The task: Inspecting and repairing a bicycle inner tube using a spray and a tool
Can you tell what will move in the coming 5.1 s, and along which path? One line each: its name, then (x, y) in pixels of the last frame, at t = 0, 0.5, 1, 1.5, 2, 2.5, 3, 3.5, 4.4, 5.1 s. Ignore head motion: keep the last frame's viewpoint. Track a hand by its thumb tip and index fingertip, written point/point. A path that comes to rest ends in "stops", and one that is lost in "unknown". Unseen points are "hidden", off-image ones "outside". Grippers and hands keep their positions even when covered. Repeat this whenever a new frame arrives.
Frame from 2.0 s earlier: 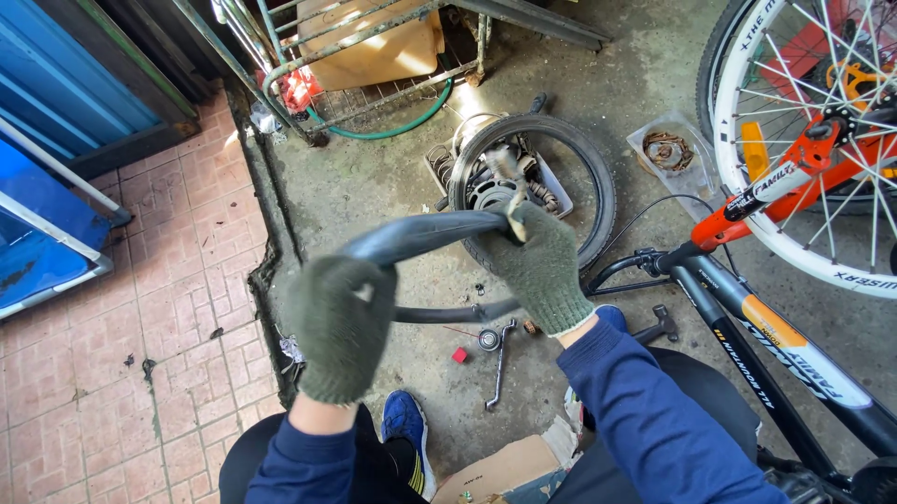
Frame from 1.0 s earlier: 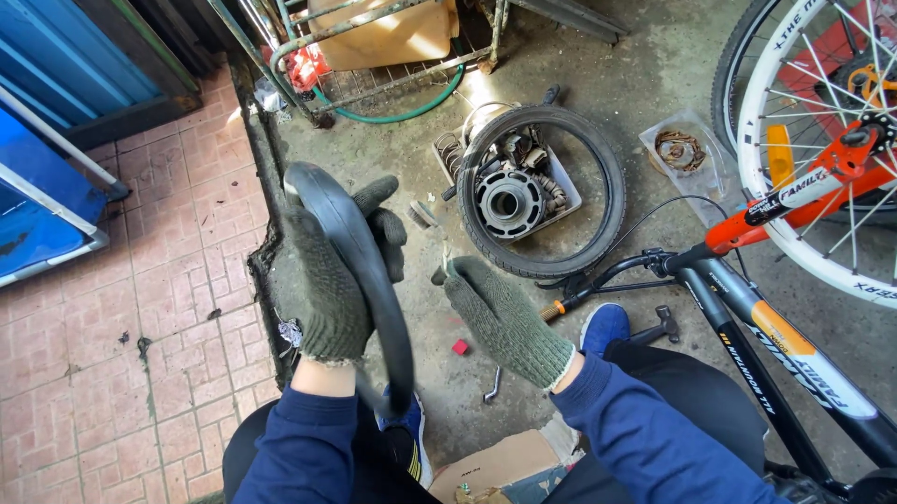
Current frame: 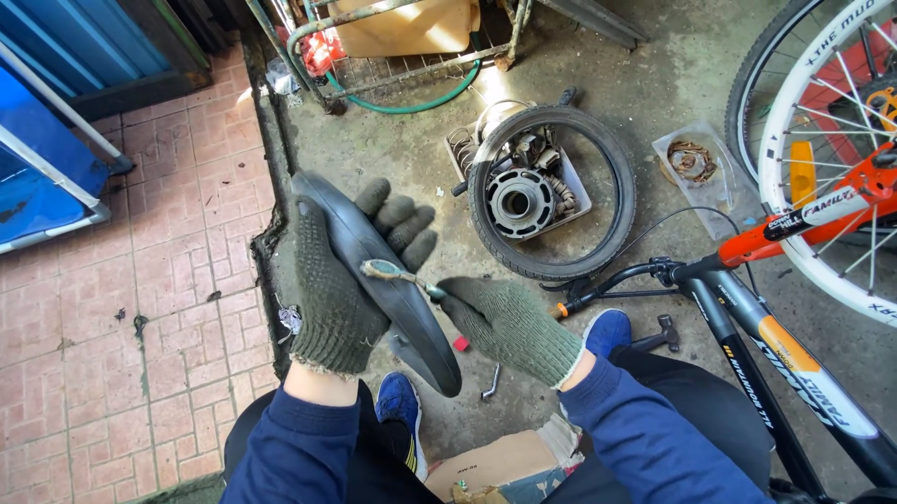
black rubber inner tube: (376, 284) (361, 274) (353, 267) (352, 275) (359, 269) (370, 274) (375, 272) (386, 273) (383, 275) (408, 272)
small worn toothbrush-like brush: (404, 277) (402, 291) (400, 285) (400, 291) (400, 288) (405, 286) (401, 284) (411, 273) (411, 279) (429, 256)
left hand: (297, 203)/(383, 187) (257, 206)/(338, 173) (251, 213)/(326, 177) (272, 214)/(339, 193) (290, 211)/(361, 184) (295, 216)/(377, 184) (291, 227)/(369, 183) (312, 236)/(388, 191) (286, 236)/(376, 187) (347, 238)/(429, 206)
right hand: (449, 308)/(443, 290) (451, 323)/(445, 303) (443, 317)/(438, 300) (444, 325)/(433, 302) (444, 325)/(437, 305) (449, 334)/(439, 309) (444, 318)/(438, 307) (452, 307)/(452, 304) (452, 317)/(457, 313) (467, 307)/(463, 288)

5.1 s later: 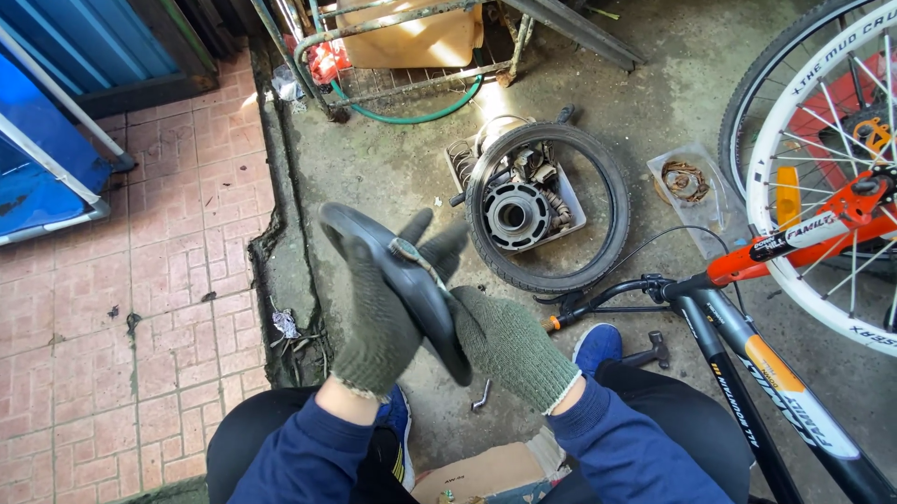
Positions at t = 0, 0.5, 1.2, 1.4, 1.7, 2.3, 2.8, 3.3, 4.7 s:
black rubber inner tube: (404, 280) (409, 284) (371, 288) (405, 288) (366, 283) (393, 276) (384, 281) (370, 273) (400, 277)
small worn toothbrush-like brush: (425, 266) (426, 269) (402, 300) (424, 277) (399, 299) (418, 275) (414, 278) (412, 301) (419, 276)
left hand: (345, 245)/(427, 217) (352, 248)/(434, 217) (281, 233)/(366, 196) (365, 245)/(432, 223) (285, 216)/(349, 183) (343, 232)/(403, 208) (320, 224)/(383, 196) (308, 215)/(372, 191) (347, 232)/(399, 215)
right hand: (460, 317)/(457, 298) (464, 333)/(455, 306) (455, 362)/(440, 336) (464, 347)/(452, 311) (446, 360)/(433, 333) (455, 327)/(455, 308) (451, 332)/(444, 306) (428, 352)/(435, 330) (460, 333)/(455, 306)

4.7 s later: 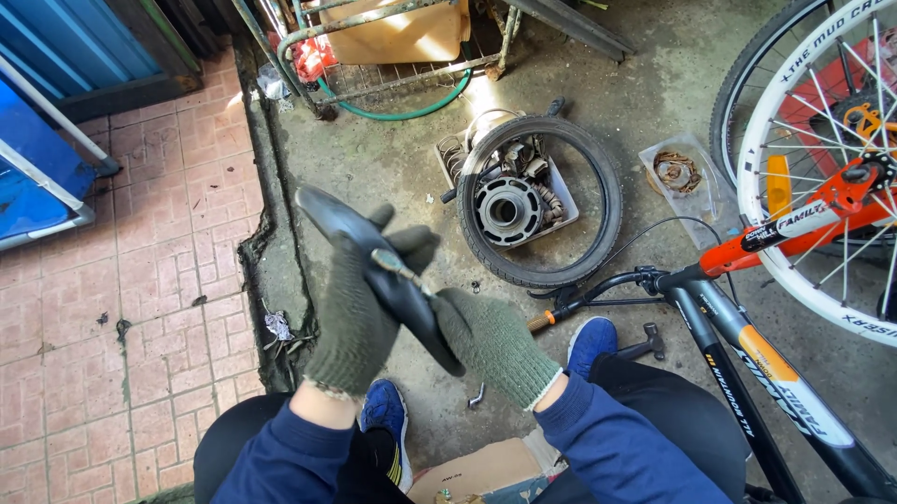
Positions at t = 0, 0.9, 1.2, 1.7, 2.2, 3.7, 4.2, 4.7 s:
black rubber inner tube: (385, 277) (358, 274) (395, 272) (392, 273) (392, 272) (386, 275) (389, 281) (390, 283)
small worn toothbrush-like brush: (408, 274) (396, 295) (421, 268) (418, 265) (419, 269) (413, 274) stops
left hand: (328, 234)/(384, 214) (290, 229)/(351, 198) (362, 240)/(410, 223) (348, 236)/(407, 220) (348, 240)/(404, 216) (325, 241)/(389, 203) (328, 240)/(384, 203) (326, 239)/(382, 204)
right hand: (451, 332)/(445, 304) (423, 322)/(426, 316) (448, 314)/(443, 291) (448, 318)/(442, 298) (449, 308)/(450, 300) (454, 331)/(440, 297) (449, 339)/(438, 306) (451, 340)/(448, 320)

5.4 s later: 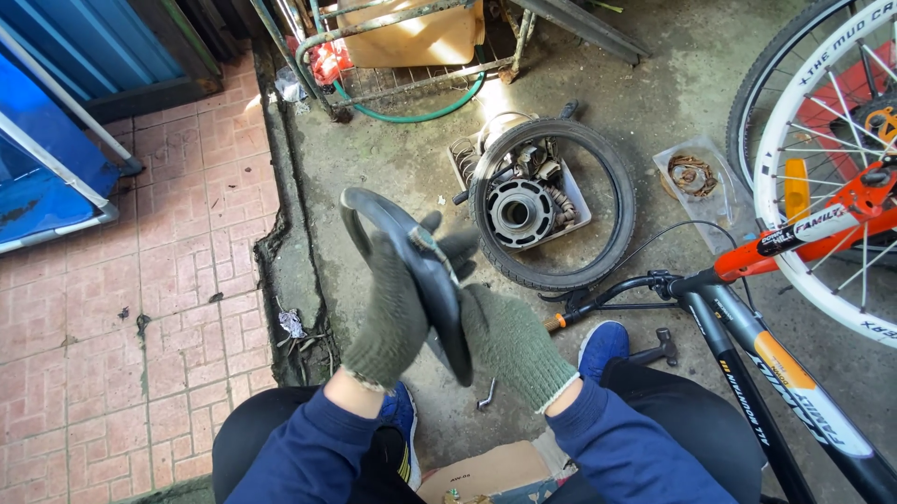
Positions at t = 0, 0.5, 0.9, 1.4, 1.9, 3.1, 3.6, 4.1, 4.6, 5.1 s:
black rubber inner tube: (425, 277) (426, 279) (423, 280) (427, 275) (432, 271) (400, 270) (426, 270) (427, 273) (425, 264) (430, 269)
small worn toothbrush-like brush: (442, 256) (441, 257) (439, 267) (441, 258) (451, 252) (423, 278) (457, 264) (440, 252) stops
left hand: (371, 242)/(437, 218) (377, 240)/(440, 220) (379, 245)/(435, 222) (385, 243)/(424, 216) (392, 241)/(436, 213) (321, 220)/(392, 187) (390, 235)/(454, 238) (394, 235)/(454, 233) (394, 241)/(424, 215) (403, 237)/(431, 220)
right hand: (462, 319)/(464, 293) (464, 312)/(467, 303) (462, 312)/(471, 312) (471, 325)/(467, 300) (469, 312)/(467, 291) (447, 346)/(441, 307) (445, 317)/(443, 317) (468, 304)/(466, 292) (468, 296)/(475, 295) (468, 292)/(477, 292)

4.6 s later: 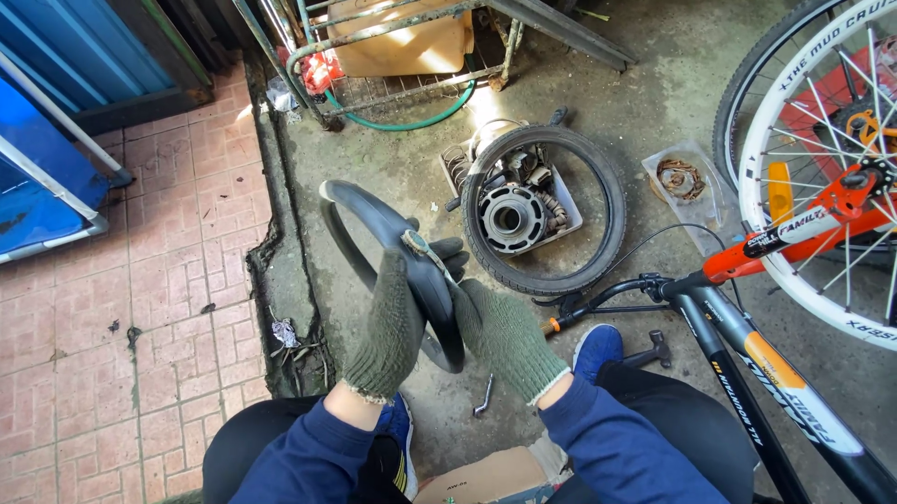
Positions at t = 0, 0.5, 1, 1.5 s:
left hand: (387, 250)/(417, 223) (395, 246)/(424, 228) (389, 242)/(421, 229) (411, 260)/(425, 238)

